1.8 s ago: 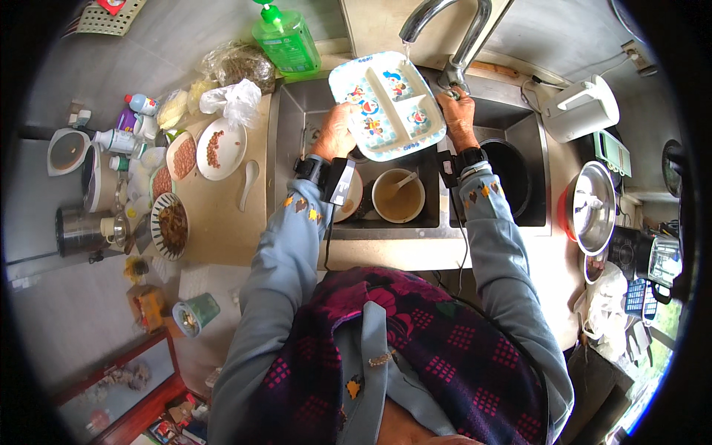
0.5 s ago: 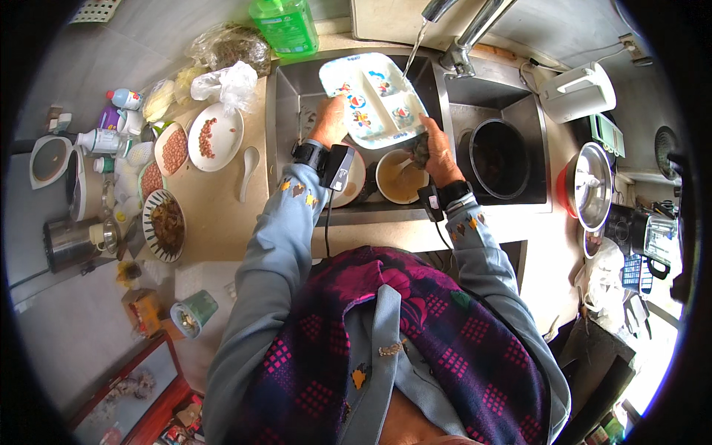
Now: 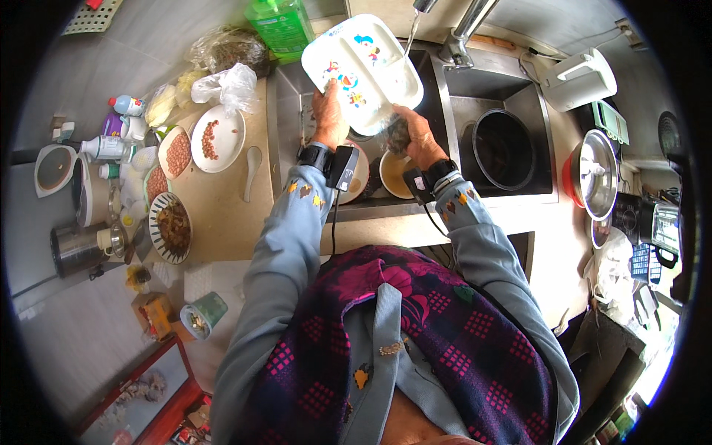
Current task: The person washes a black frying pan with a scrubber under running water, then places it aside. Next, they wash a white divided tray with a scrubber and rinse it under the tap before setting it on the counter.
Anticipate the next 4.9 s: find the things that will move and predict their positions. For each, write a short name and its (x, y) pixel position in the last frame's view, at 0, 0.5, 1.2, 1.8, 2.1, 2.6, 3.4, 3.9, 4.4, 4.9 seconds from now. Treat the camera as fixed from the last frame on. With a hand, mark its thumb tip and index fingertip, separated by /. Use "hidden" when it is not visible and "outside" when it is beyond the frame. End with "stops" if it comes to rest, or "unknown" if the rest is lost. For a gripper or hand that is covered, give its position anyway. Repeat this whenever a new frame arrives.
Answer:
white divided tray with cartoon print: (363, 73) (396, 71) (394, 76) (388, 77) (385, 85) (402, 87) (379, 85) (404, 93) (413, 100) (412, 97)
gray-green scrubbing cloth: (398, 133) (428, 131) (428, 126) (412, 133) (416, 132) (417, 139) (412, 132) (416, 148) (424, 157) (409, 160)
left hand: (336, 79)/(334, 72) (363, 72)/(377, 68) (374, 92)/(380, 86) (354, 85)/(350, 85) (354, 84)/(360, 72) (377, 78)/(379, 71) (345, 84)/(353, 71) (375, 79)/(380, 69) (388, 75)/(399, 67) (395, 69)/(407, 58)
right hand: (396, 104)/(392, 107) (423, 106)/(425, 94) (424, 100)/(423, 94) (409, 115)/(408, 111) (429, 108)/(413, 113) (439, 115)/(412, 117) (429, 108)/(410, 114) (448, 118)/(416, 119) (439, 135)/(421, 131) (423, 140)/(411, 140)

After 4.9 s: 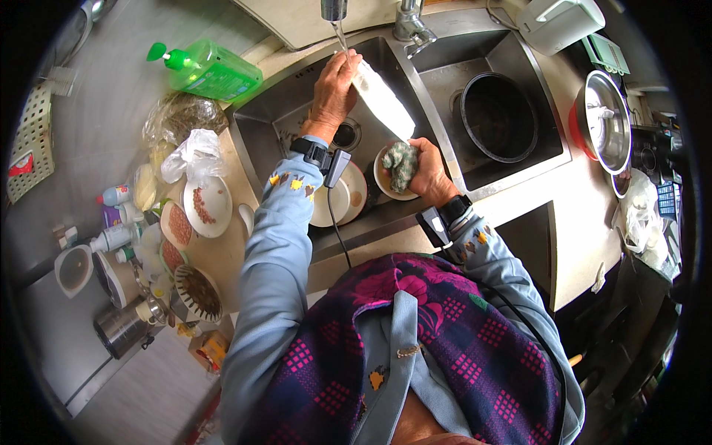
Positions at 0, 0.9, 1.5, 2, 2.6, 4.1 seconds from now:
white divided tray with cartoon print: (382, 98) (378, 106) (334, 117) (336, 134) (324, 142) (301, 134)
gray-green scrubbing cloth: (400, 166) (412, 165) (423, 116) (405, 57) (401, 117) (349, 163)
left hand: (353, 73)/(360, 57) (347, 89)/(341, 69) (295, 122)/(291, 109) (297, 141)/(292, 127) (280, 151)/(269, 132) (257, 152)/(237, 127)
right hand: (409, 140)/(396, 144) (419, 138)/(404, 138) (416, 81)/(407, 96) (394, 27)/(388, 35) (395, 88)/(385, 90) (354, 145)/(350, 134)

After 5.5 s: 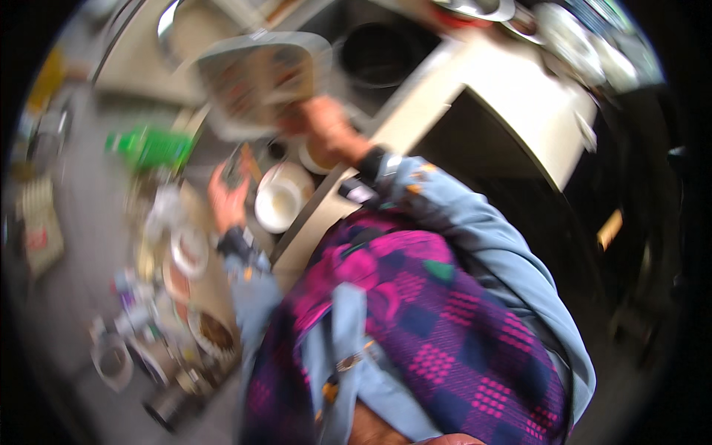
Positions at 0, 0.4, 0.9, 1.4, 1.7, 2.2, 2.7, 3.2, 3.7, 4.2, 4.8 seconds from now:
white divided tray with cartoon print: (263, 85) (304, 83) (308, 78) (272, 84) (203, 118) (185, 133) (179, 146) (172, 154) (173, 141) (159, 157) outside
gray-green scrubbing cloth: (233, 172) (232, 159) (229, 157) (220, 169) (251, 167) hidden hidden hidden (241, 187) hidden hidden
left hand: (240, 170)/(234, 160) (222, 145)/(228, 149) (202, 156)/(221, 146) (206, 169)/(213, 157) (229, 156)/(245, 143) (223, 155)/(224, 150) (229, 154)/(226, 149) (224, 157)/(220, 148) (240, 177)/(229, 160) (210, 203)/(201, 190) (411, 41)/(420, 40)
right hand: (295, 113)/(289, 120) (338, 103)/(327, 99) (338, 100)/(332, 99) (291, 117)/(287, 120) (222, 135)/(223, 129) (208, 154)/(211, 144) (209, 166)/(207, 155) (206, 171)/(199, 162) (204, 154)/(206, 153) (202, 156)/(208, 155) (497, 37)/(471, 17)

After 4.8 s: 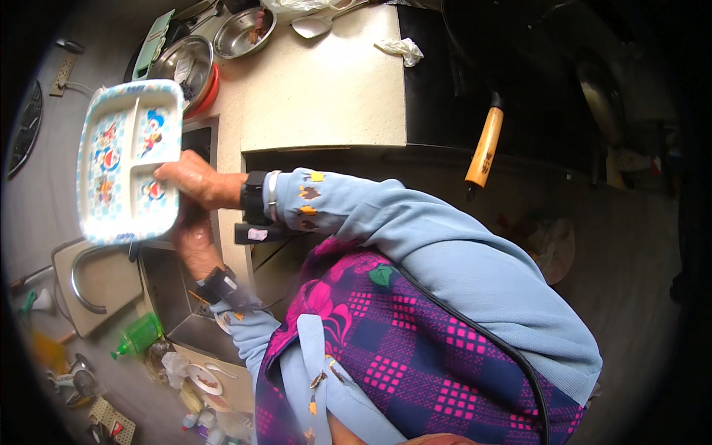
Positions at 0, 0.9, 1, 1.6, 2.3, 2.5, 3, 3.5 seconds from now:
white divided tray with cartoon print: (130, 162) outside outside outside (326, 54) (324, 66) stops
gray-green scrubbing cloth: hidden (250, 89) (242, 91) (338, 48) (279, 91) (273, 113) (331, 127) (444, 105)
left hand: (164, 200)/(174, 182) (265, 100)/(255, 86) (261, 100)/(251, 87) (348, 68)/(343, 53) (292, 109)/(282, 93) (288, 131)/(282, 114) (327, 141)/(332, 125) (435, 122)/(443, 107)
right hand: (160, 177)/(147, 175) outside outside outside (347, 65)/(342, 70) (340, 76)/(330, 89) (330, 92)/(337, 103) (476, 147)/(480, 133)

